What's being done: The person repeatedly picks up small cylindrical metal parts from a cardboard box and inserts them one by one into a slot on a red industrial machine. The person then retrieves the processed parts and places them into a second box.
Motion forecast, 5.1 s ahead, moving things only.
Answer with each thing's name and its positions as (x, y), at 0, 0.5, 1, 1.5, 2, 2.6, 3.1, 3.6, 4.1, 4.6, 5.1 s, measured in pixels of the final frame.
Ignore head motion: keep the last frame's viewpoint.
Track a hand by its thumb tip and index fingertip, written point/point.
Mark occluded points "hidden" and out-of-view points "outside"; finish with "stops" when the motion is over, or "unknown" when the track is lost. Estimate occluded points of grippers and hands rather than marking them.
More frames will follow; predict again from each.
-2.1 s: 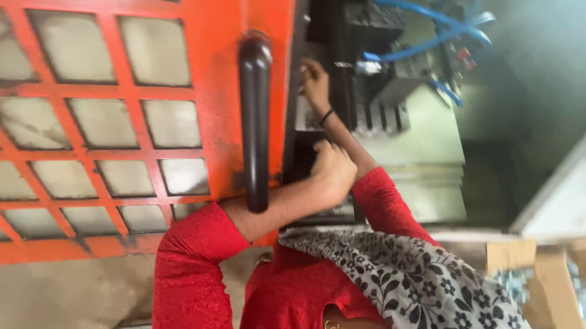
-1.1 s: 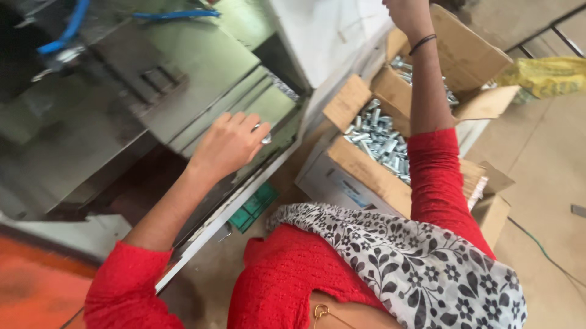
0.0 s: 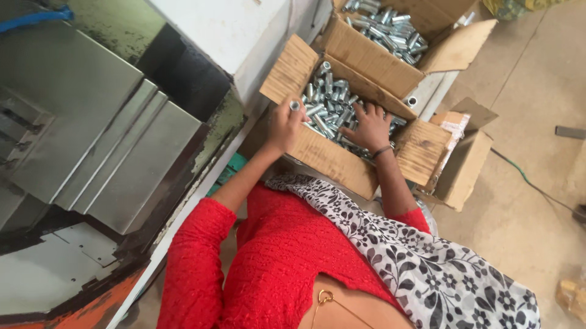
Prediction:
bunch of silver metal sleeves: (295, 107) (335, 111) hidden hidden hidden hidden hidden hidden hidden (335, 98) (343, 114)
left hand: (304, 106)/(303, 108) (349, 108)/(342, 110) (323, 122)/(321, 117) (326, 126)/(327, 109) (327, 122)/(326, 112) (325, 116)/(321, 112) (333, 116)/(328, 113) (334, 110)/(329, 109) (337, 107)/(334, 102) (345, 97)/(340, 95) (353, 83)/(360, 101)
right hand: (341, 132)/(356, 103) (331, 126)/(341, 107) (315, 139)/(331, 117) (321, 134)/(339, 113) (326, 129)/(333, 115) (321, 135)/(336, 113) (326, 132)/(338, 114) (328, 131)/(337, 111) (332, 127)/(336, 110) (342, 124)/(340, 114) (345, 122)/(340, 113)

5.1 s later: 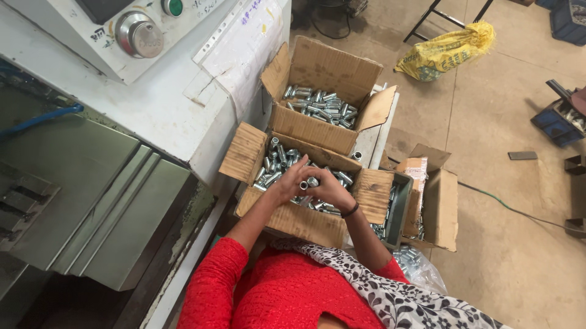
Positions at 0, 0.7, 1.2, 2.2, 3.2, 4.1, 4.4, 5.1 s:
bunch of silver metal sleeves: (305, 185) (254, 208) (116, 301) outside outside outside outside outside
silver metal sleeve: (313, 182) (256, 204) (135, 279) outside outside outside outside outside
left hand: (306, 157)/(317, 171) (248, 186)/(259, 186) (92, 281)/(115, 287) outside outside outside outside outside
right hand: (306, 192)/(300, 184) (255, 202)/(244, 191) (161, 269)/(140, 262) outside outside outside outside outside

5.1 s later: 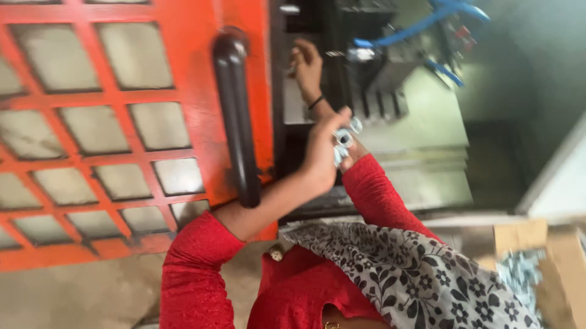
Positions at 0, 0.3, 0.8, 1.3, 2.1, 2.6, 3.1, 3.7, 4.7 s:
bunch of silver metal sleeves: (343, 142) (337, 151) (386, 231) (456, 259) (348, 264) (282, 267) (282, 270) (286, 270) (283, 277)
silver metal sleeve: (292, 68) (362, 162) hidden hidden hidden hidden hidden hidden hidden
silver metal sleeve: hidden hidden hidden hidden (375, 271) (308, 264) (301, 259) (303, 254) (296, 265)
left hand: (343, 112)/(348, 124) (342, 122)/(346, 137) (394, 203)/(395, 218) (466, 237)/(466, 251) (348, 235)/(353, 246) (279, 249)/(283, 252) (282, 245)/(290, 257) (281, 243)/(292, 250) (284, 250)/(296, 257)
right hand: (290, 40)/(291, 28) (370, 151)/(370, 143) outside outside (363, 279)/(365, 266) (307, 265)/(305, 258) (302, 257)/(298, 256) (305, 253)/(300, 249) (310, 258)/(300, 258)

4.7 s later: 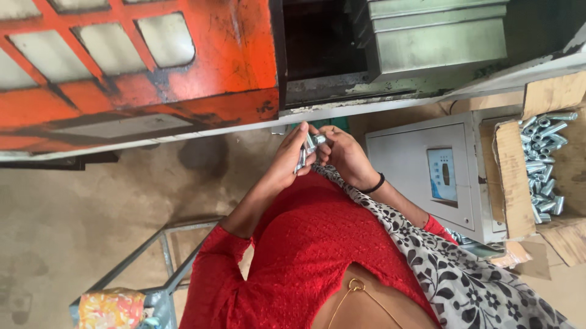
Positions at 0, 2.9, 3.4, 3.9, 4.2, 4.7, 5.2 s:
bunch of silver metal sleeves: (303, 154) outside outside outside outside (389, 28) (432, 125)
silver metal sleeve: hidden hidden hidden hidden outside (550, 38) outside
silver metal sleeve: (317, 141) hidden hidden hidden hidden outside hidden
left hand: (302, 125)/(316, 134) outside outside outside outside outside (441, 97)/(447, 103)

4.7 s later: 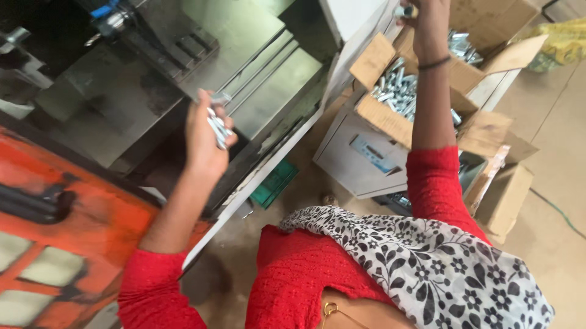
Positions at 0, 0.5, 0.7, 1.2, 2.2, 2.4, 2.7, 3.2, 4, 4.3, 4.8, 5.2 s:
bunch of silver metal sleeves: (218, 121) (311, 144) (319, 148) (315, 157) (253, 246) (258, 235) (269, 236) (260, 236) (259, 221) (273, 197) (204, 111) (170, 87)
silver metal sleeve: (316, 61) (404, 28) (435, 16) hidden hidden hidden hidden hidden hidden hidden hidden hidden
silver metal sleeve: hidden hidden hidden (322, 145) (254, 218) (257, 212) (274, 204) (267, 213) (272, 208) (288, 186) (250, 118) (134, 89)
left hand: (200, 94)/(212, 97) (299, 124)/(307, 123) (306, 131)/(314, 130) (311, 144)/(316, 142) (248, 226)/(249, 212) (255, 225)/(252, 207) (267, 218)/(268, 204) (249, 218)/(262, 210) (252, 205)/(269, 208) (267, 182)/(277, 182) (217, 109)/(206, 105) (180, 85)/(166, 86)

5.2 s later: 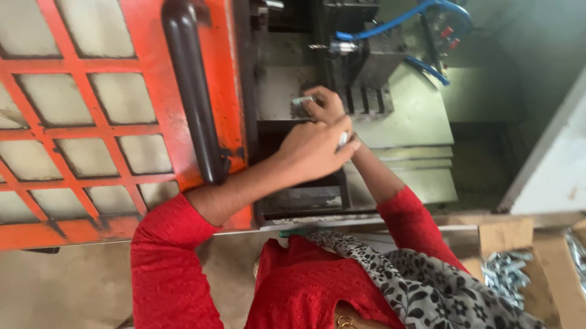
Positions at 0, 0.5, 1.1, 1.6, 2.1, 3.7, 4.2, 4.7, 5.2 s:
bunch of silver metal sleeves: (343, 139) hidden hidden hidden hidden (414, 291) (442, 308) (352, 282) (275, 278)
silver metal sleeve: (274, 5) (274, 0) hidden hidden hidden hidden outside hidden hidden
silver metal sleeve: (303, 101) outside (273, 5) (274, 3) (276, 4) hidden hidden hidden hidden
left hand: (353, 146)/(340, 134) (340, 129)/(328, 121) (348, 137)/(332, 133) (353, 141)/(337, 136) (347, 142)/(338, 140) (435, 304)/(423, 292) (462, 320)/(450, 307) (366, 282)/(353, 249) (291, 280)/(279, 242)
right hand: (306, 102)/(303, 93) outside outside outside outside outside (573, 255)/outside (374, 296)/(362, 256) (287, 303)/(269, 272)

